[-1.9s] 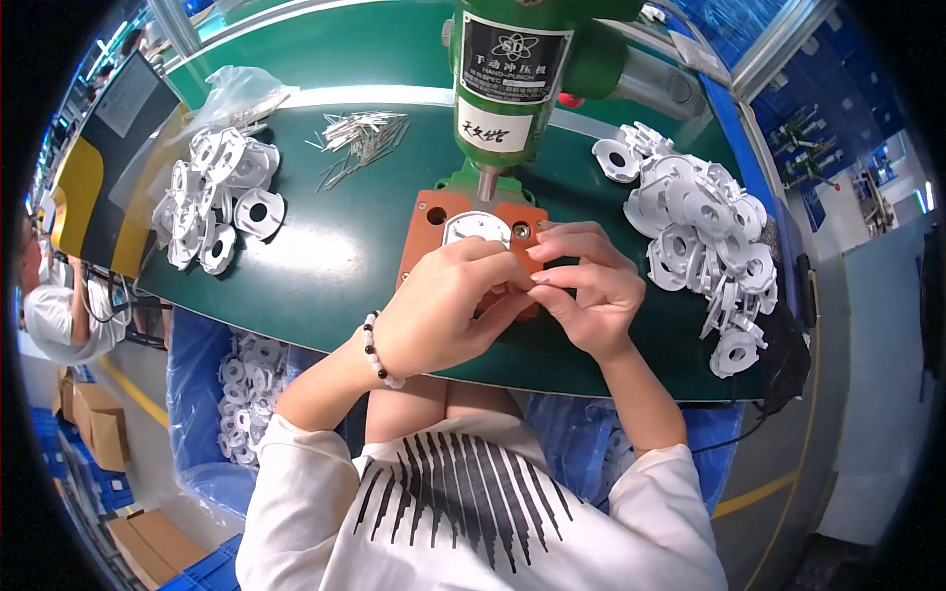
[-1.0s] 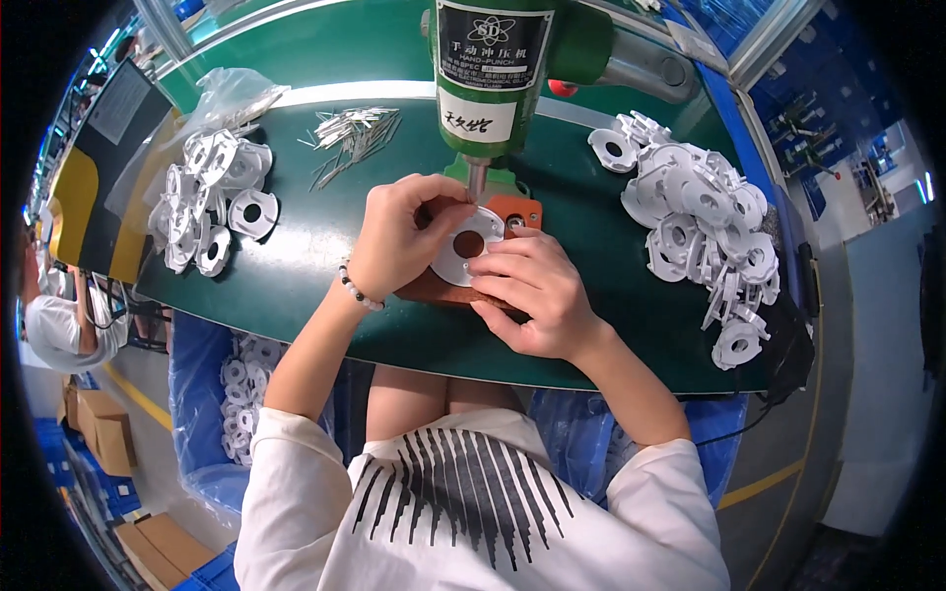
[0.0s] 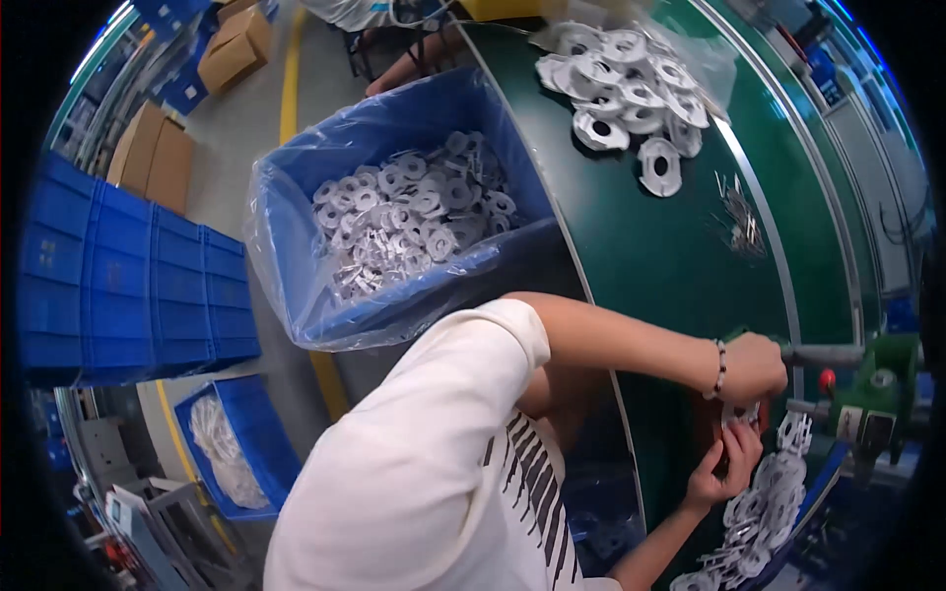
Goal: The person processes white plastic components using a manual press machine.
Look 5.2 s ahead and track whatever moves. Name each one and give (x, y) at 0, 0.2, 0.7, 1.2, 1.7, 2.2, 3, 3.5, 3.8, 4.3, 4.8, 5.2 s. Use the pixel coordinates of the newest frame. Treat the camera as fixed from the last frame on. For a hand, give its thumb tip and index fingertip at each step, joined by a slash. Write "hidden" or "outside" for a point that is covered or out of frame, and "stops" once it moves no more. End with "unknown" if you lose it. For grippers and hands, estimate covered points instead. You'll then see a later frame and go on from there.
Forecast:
press lever with red knob: (828, 380) (828, 380) hidden hidden hidden hidden hidden (808, 547) (799, 537) (786, 519) hidden (889, 447)
left hand: (753, 395)/(757, 392) (754, 399)/(757, 395) (751, 387)/(758, 384) (755, 388)/(761, 383) (750, 389)/(762, 384) (756, 364)/(777, 370) (751, 360)/(762, 365) (755, 365)/(762, 368) (755, 366)/(762, 368) (757, 368)/(762, 370) (739, 386)/(762, 384) (734, 401)/(753, 393)
right hand: (723, 438)/(727, 426) (724, 441)/(729, 427) (705, 435)/(717, 429) (707, 435)/(719, 427) (799, 460)/(803, 438) unknown

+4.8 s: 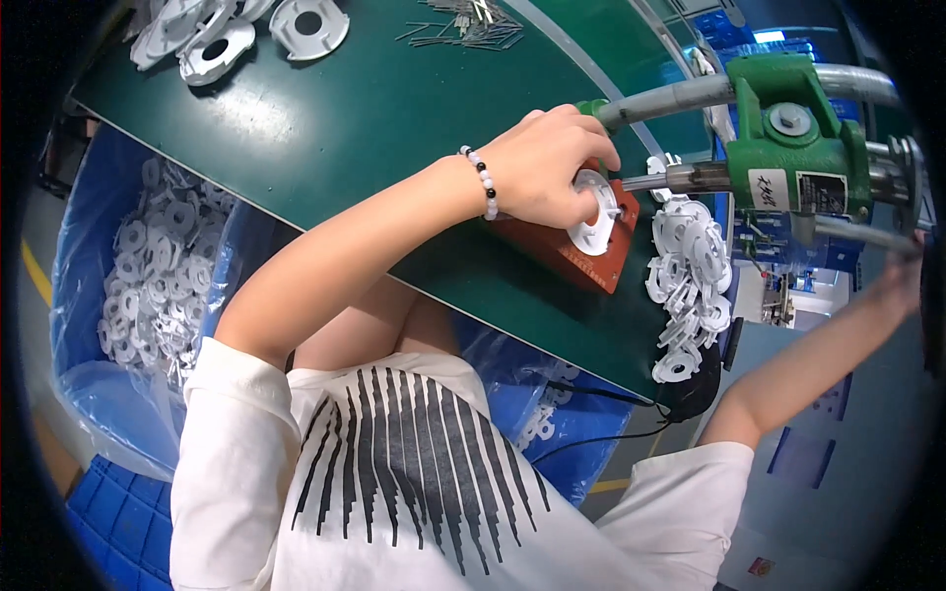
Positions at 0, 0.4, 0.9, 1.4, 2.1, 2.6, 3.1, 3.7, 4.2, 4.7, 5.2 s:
white plastic ring plate: (593, 211) (589, 212) (595, 214) (602, 215) (599, 212) (596, 210) (598, 221) (489, 37) (356, 5) stops
press lever with red knob: (894, 242) (817, 182) (714, 135) (870, 127) (768, 356) (794, 374) (709, 159) (684, 121) stops
left hand: (574, 187)/(602, 167) (578, 204)/(597, 180) (581, 205)/(606, 157) (591, 136)/(584, 140) (586, 138)/(582, 138) (588, 139)/(582, 140) (596, 199)/(599, 182) (481, 32)/outside (197, 140)/(176, 107) (180, 369)/(179, 368) (188, 333)/(179, 339)

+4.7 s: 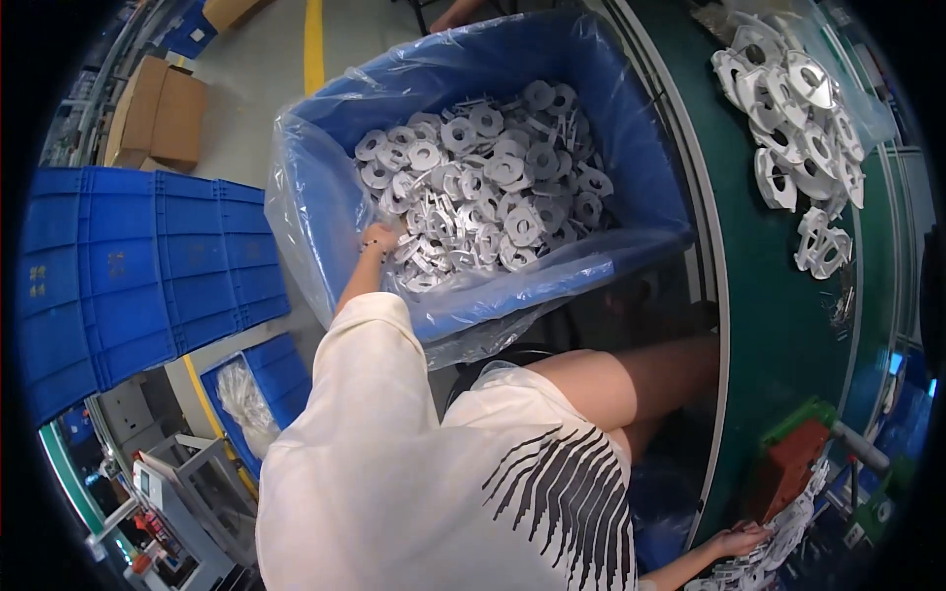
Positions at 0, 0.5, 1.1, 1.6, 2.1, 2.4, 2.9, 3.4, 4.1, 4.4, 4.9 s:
white plastic plate with pin: hidden hidden hidden (686, 348) (728, 481) (725, 509) (762, 568) (768, 558) (781, 526) (777, 546) (733, 573)
white plastic plate with pin: hidden hidden hidden (638, 408) (671, 504) (677, 522) (666, 507) (666, 512) (731, 528) (722, 561) (686, 579)
white plastic plate with pin: hidden hidden hidden (606, 354) (686, 452) (689, 482) (677, 479) (677, 488) (726, 501) (733, 485) (714, 522)
left hand: (394, 235)/(390, 231) (432, 223)/(412, 214) (425, 201)/(423, 206) (594, 420)/(652, 346) (658, 506)/(708, 448) (664, 531)/(714, 473) (657, 512)/(685, 475) (656, 517)/(684, 485) (729, 522)/(734, 491) (729, 502)/(734, 491) (732, 518)/(750, 494)
right hand: (773, 531)/(746, 537) (775, 528)/(768, 518) (773, 534)/(750, 534) (674, 503)/(725, 465) (682, 524)/(768, 493) (724, 550)/(764, 506) (740, 570)/(744, 585) (751, 553)/(768, 574) (773, 550)/(775, 531) (768, 567)/(782, 546) (729, 582)/(742, 561)

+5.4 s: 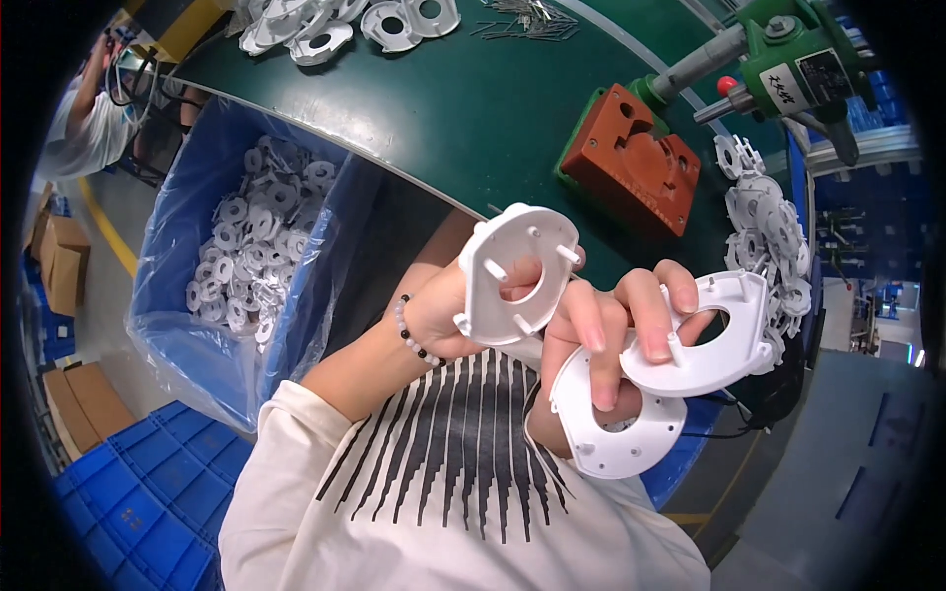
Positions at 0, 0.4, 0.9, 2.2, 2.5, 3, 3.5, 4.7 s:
white plastic plate with pin: (702, 332) (702, 348) (661, 281) (624, 246) (601, 237) (395, 225) (239, 321) hidden
white plastic plate with pin: (618, 417) (619, 418) (595, 378) (581, 332) (547, 326) (376, 277) (241, 325) hidden
white plastic plate with pin: (517, 275) (535, 315) (521, 280) (534, 258) (526, 247) (375, 242) (238, 319) hidden
left hand: (531, 270)/(553, 237) (543, 280)/(553, 252) (536, 265)/(542, 221) (577, 387)/(562, 237) (567, 372)/(539, 232) (395, 301)/(373, 209) (234, 304)/(236, 308) (219, 316)/(217, 312)
right hand: (707, 310)/(686, 309) (715, 320)/(689, 320) (687, 285)/(644, 266) (654, 238)/(607, 219) (590, 287)/(598, 232) (418, 247)/(426, 208) (379, 284)/(376, 226) (396, 281)/(393, 270)

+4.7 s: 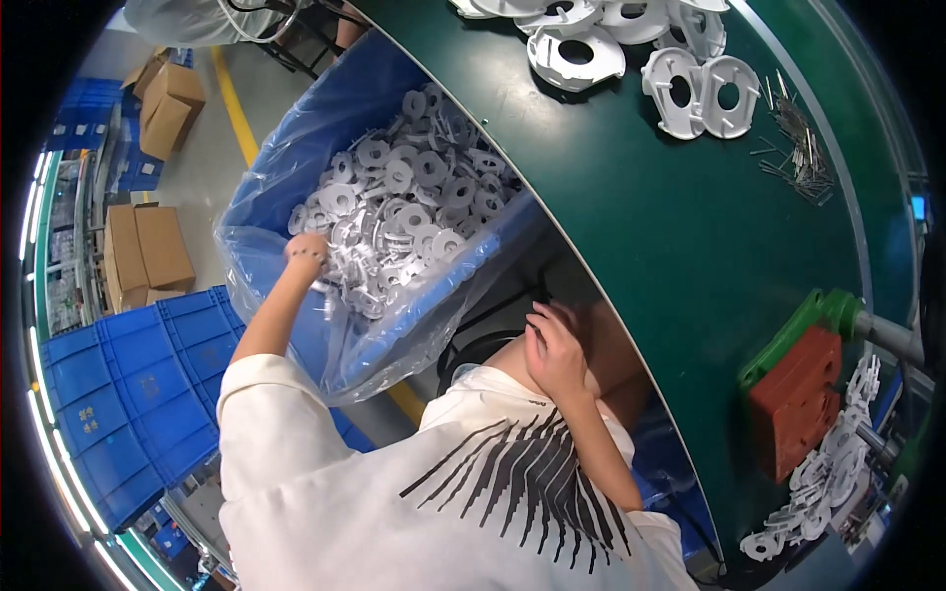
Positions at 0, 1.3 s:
left hand: (324, 251)/(323, 245) (542, 372)/(541, 363)
right hand: (531, 328)/(532, 316) (539, 443)/(586, 343)

